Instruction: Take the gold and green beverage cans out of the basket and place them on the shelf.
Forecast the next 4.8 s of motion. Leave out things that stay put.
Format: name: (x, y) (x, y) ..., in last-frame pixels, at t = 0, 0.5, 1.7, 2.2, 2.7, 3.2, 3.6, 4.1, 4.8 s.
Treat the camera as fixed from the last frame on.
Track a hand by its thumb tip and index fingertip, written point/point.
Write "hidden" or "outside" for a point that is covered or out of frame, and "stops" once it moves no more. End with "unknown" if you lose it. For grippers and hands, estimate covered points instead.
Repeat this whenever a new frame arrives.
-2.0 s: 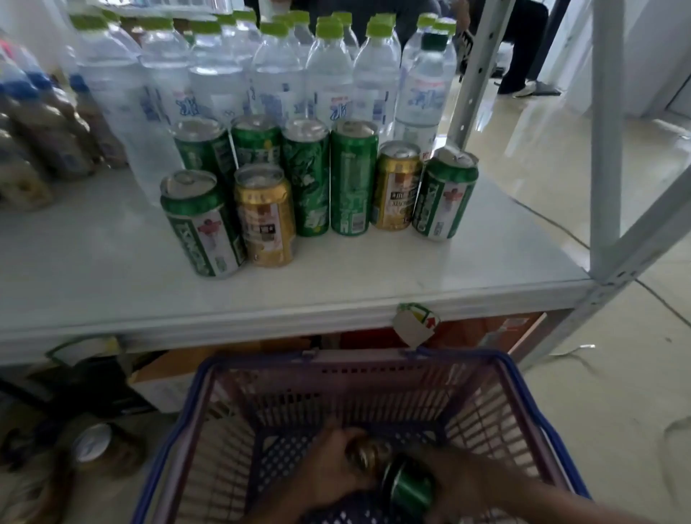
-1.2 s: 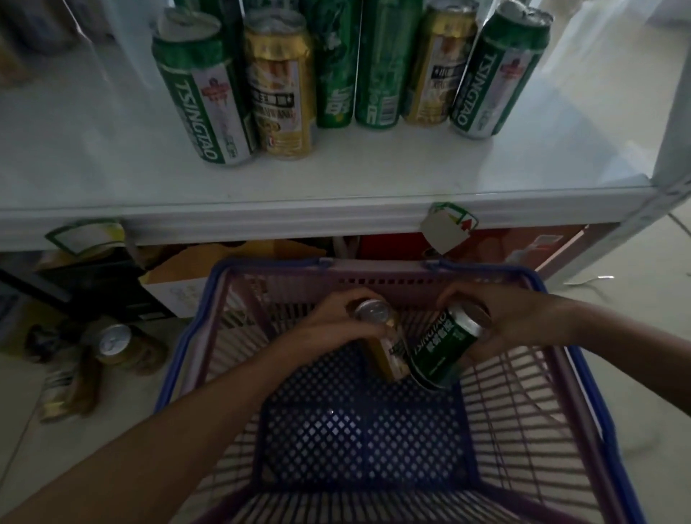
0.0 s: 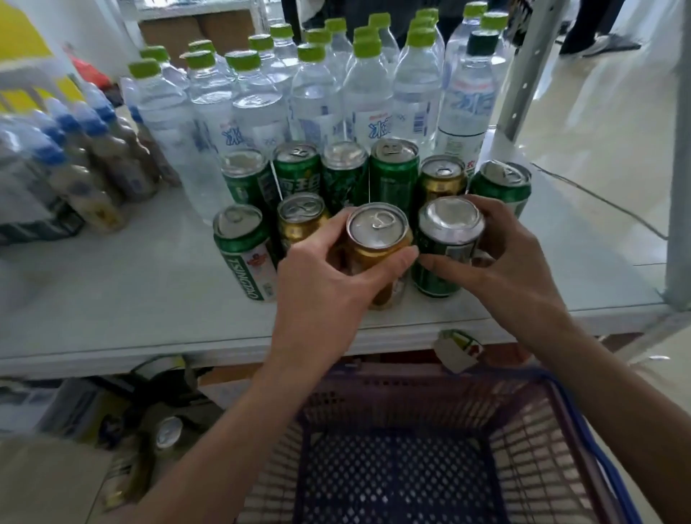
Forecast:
gold beverage can: (378, 251) (375, 247) (365, 239) (360, 251) stops
green beverage can: (447, 244) (441, 249) (427, 249) (423, 248) (423, 248) (423, 248) (423, 240) (422, 221) (422, 221)
left hand: (416, 254)/(375, 213) (400, 264)/(343, 207) (391, 264)/(373, 190) (299, 287)/(245, 219) (298, 272)/(257, 223) (303, 274)/(262, 223) (304, 275)/(257, 224) (303, 270)/(251, 219) (299, 271)/(259, 224)
right hand: (422, 261)/(454, 200) (414, 294)/(437, 237) (398, 274)/(442, 199) (478, 247)/(504, 217) (459, 256)/(479, 260) (461, 254)/(450, 235) (428, 290)/(433, 244) (366, 174)/(369, 123) (319, 185)/(330, 113)

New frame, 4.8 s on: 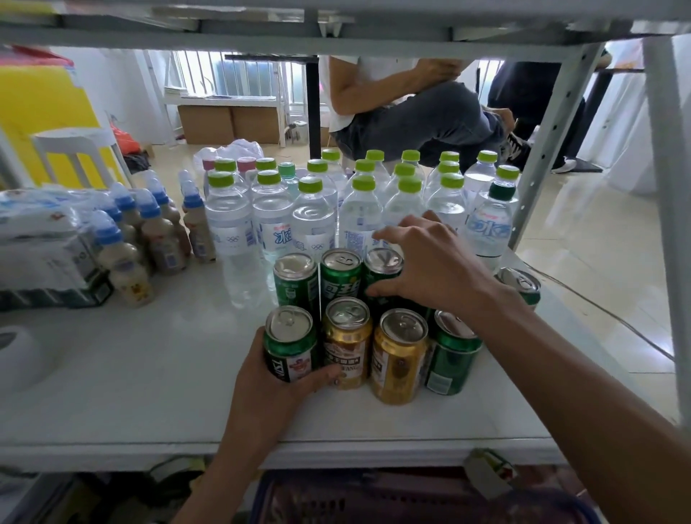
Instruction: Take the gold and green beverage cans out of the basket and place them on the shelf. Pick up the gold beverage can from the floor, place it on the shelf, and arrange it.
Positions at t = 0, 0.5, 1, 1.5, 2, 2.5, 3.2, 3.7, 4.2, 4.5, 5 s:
gold beverage can: (398, 355) (398, 355) (398, 355) (400, 337) stops
gold beverage can: outside outside outside outside outside outside outside outside outside outside (329, 504)
gold beverage can: outside outside outside outside outside outside outside outside outside outside (484, 400)
left hand: (338, 374)/(301, 321) (341, 370)/(303, 318) (339, 375)/(297, 325) (339, 375)/(295, 317) (341, 376)/(283, 324) outside outside outside outside outside outside/(321, 492)
right hand: (363, 293)/(374, 230) (330, 274)/(332, 231) (318, 296)/(339, 265) (388, 366)/(411, 376) (434, 388)/(449, 402) outside outside outside/(155, 516) outside outside (459, 428)/(486, 368)

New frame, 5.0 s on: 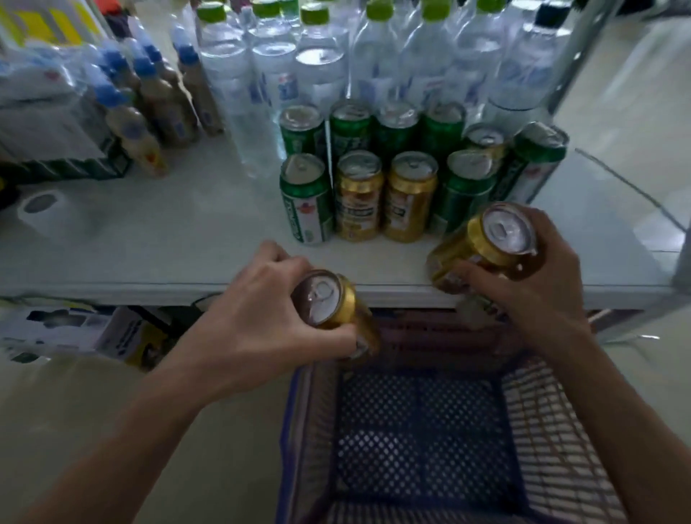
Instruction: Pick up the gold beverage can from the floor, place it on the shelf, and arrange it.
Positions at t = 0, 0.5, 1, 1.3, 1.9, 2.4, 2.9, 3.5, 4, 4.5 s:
green beverage can: (463, 191) (463, 191) (463, 191) (463, 191) (463, 191) (464, 202) (438, 203) stops
gold beverage can: (337, 313) (518, 222) (547, 205) (547, 201) (541, 197) (541, 197) (522, 192) (505, 198) (489, 198) (489, 198)
gold beverage can: (483, 248) (577, 223) (576, 222) (571, 217) (569, 211) (558, 207) (540, 207) (529, 207) stops
left hand: (363, 339)/(331, 306) (555, 238)/(508, 207) (577, 209)/(511, 161) (542, 229)/(532, 174) (516, 209)/(503, 150) (476, 202)/(491, 159) (529, 198)/(551, 139) (510, 193)/(518, 149) (417, 219)/(425, 167) (418, 220)/(454, 163)
right hand: (455, 269)/(490, 217) (555, 232)/(590, 203) (550, 255)/(573, 215) (542, 249)/(568, 218) (515, 241)/(575, 210) (509, 232)/(564, 203) (496, 234)/(548, 204) (500, 239)/(538, 215) (492, 240)/(533, 217) (496, 238)/(541, 213)

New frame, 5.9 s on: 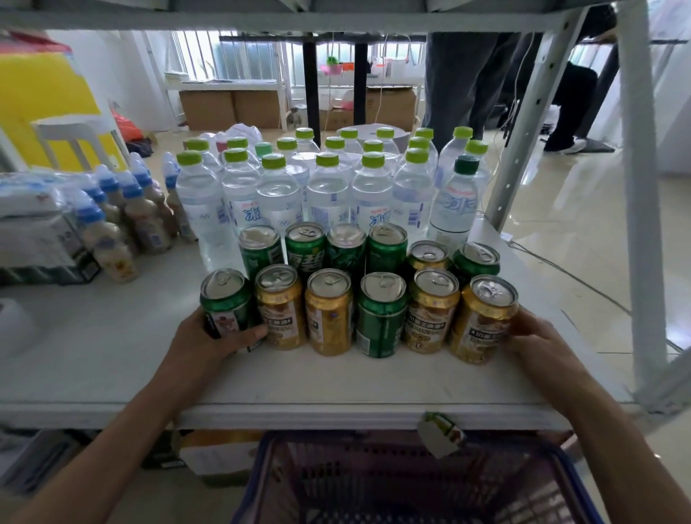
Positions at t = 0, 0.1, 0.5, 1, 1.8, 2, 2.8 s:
left hand: (264, 332)/(249, 303) (266, 337)/(251, 308) (270, 342)/(246, 296) (306, 320)/(297, 262) (328, 320)/(346, 279) (382, 334)/(396, 274) (427, 321)/(443, 280)
right hand: (504, 346)/(480, 300) (503, 349)/(478, 309) (504, 343)/(490, 312) (500, 350)/(496, 330) (499, 347)/(497, 330) (485, 348)/(488, 325) (496, 357)/(489, 328)

